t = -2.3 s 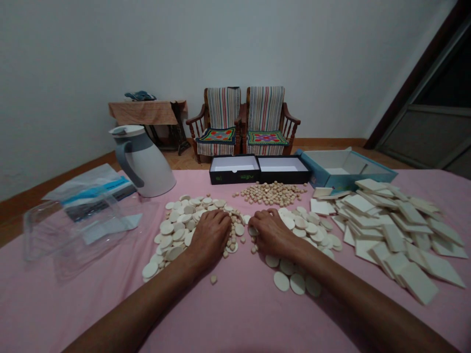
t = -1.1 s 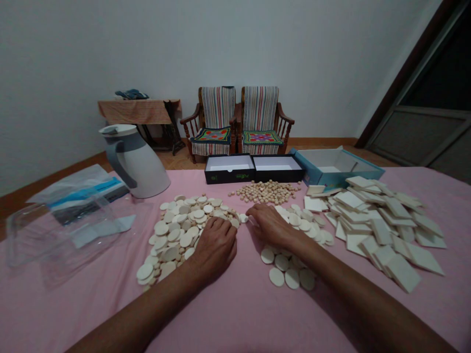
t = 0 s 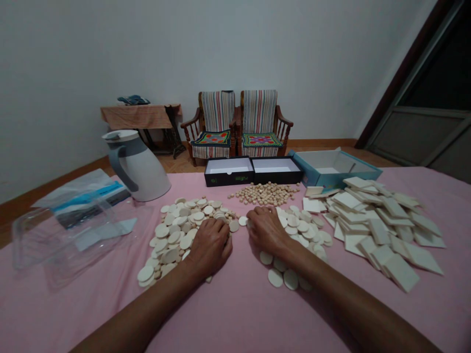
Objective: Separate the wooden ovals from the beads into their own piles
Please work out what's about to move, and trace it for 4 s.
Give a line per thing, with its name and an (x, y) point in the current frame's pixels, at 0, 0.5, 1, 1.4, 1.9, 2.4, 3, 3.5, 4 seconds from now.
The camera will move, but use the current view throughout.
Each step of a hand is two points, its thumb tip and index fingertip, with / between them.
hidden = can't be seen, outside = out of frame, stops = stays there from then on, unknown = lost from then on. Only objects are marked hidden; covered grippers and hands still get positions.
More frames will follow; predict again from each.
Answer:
small pale wooden oval: (243, 221) (243, 221) (254, 220) (265, 219) hidden hidden hidden hidden hidden
small pale wooden oval: (249, 225) (267, 214) hidden hidden hidden hidden hidden hidden hidden
tan wooden oval: (234, 226) (234, 226) (234, 226) (234, 226) (233, 226) (291, 217) hidden hidden hidden
left hand: (230, 236)/(230, 237) (232, 237)/(231, 236) (233, 238)/(230, 238) (221, 221)/(219, 224) (216, 220)/(214, 224) (215, 220)/(215, 224) (215, 221)/(217, 216) (215, 221)/(218, 214) (215, 223)/(221, 220)
right hand: (253, 225)/(250, 222) (269, 219)/(264, 211) (257, 222)/(253, 215) (269, 225)/(262, 216) (240, 232)/(233, 231) (295, 214)/(291, 214) (237, 215)/(231, 214) (280, 211)/(276, 214) (251, 214)/(245, 213)

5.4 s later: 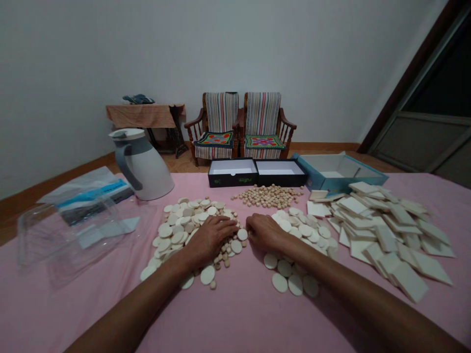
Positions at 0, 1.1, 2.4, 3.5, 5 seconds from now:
pale wooden oval: (242, 234) (244, 238) (244, 238) (306, 230) hidden
left hand: (229, 236)/(242, 230) (217, 230)/(222, 233) (217, 228)/(222, 232) (229, 246)/(235, 237) (260, 221)/(263, 226)
right hand: (251, 235)/(248, 232) (254, 202)/(248, 198) (240, 224)/(236, 222) (304, 232)/(297, 221) (315, 228)/(309, 223)

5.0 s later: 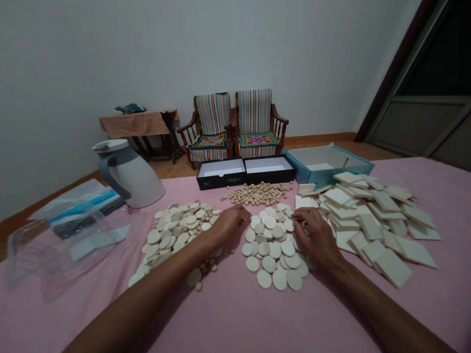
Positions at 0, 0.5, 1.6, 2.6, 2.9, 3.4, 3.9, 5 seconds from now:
pale wooden oval: hidden hidden (228, 213) (242, 239) stops
left hand: (245, 221)/(249, 225) (226, 197)/(230, 196) (222, 206)/(229, 204) (215, 233)/(220, 233) (217, 225)/(218, 229) (225, 235)/(228, 235) (225, 224)/(227, 224) (228, 251)/(232, 251)

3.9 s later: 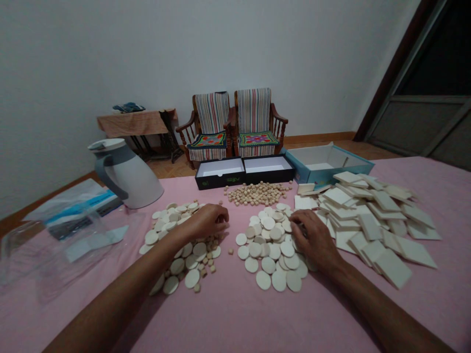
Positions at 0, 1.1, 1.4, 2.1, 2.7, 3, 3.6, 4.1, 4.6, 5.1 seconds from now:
left hand: (224, 224)/(226, 224) (226, 252)/(231, 252) (219, 207)/(223, 203) (210, 185)/(212, 181) (197, 202)/(199, 206) (202, 207)/(203, 211) (194, 235)/(201, 232) (177, 235)/(183, 230) (178, 237)/(184, 233) (168, 250)/(176, 248)
right hand: (294, 225)/(290, 224) (293, 225)/(290, 226) (294, 225)/(290, 226) (293, 225)/(290, 226) (291, 225)/(288, 226) (291, 226)/(288, 226) (245, 230)/(239, 226) (228, 218)/(224, 219) (234, 214)/(229, 214) (223, 223)/(219, 223)

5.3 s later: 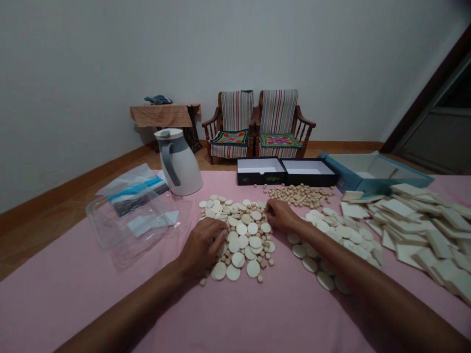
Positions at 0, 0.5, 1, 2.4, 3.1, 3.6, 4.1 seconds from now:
right hand: (273, 215)/(269, 213) (266, 208)/(259, 206) (321, 221)/(312, 215) (266, 216)/(264, 214) (265, 210)/(261, 209) (274, 198)/(267, 195) (263, 211)/(257, 210)

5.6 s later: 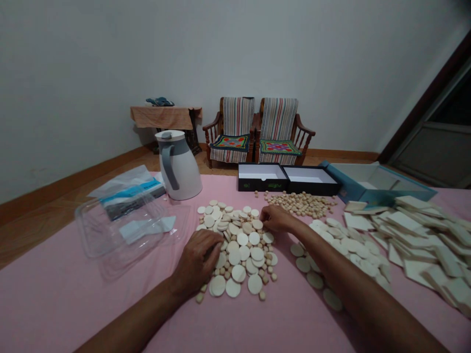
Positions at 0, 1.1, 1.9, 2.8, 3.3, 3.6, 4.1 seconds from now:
small pale wooden oval: (255, 213) (262, 205) (265, 216) hidden hidden hidden hidden
right hand: (268, 225)/(263, 224) (265, 207)/(259, 207) (267, 218)/(262, 216) (254, 211)/(250, 211) (248, 209)/(243, 210) (266, 201)/(260, 198) (265, 230)/(257, 224)

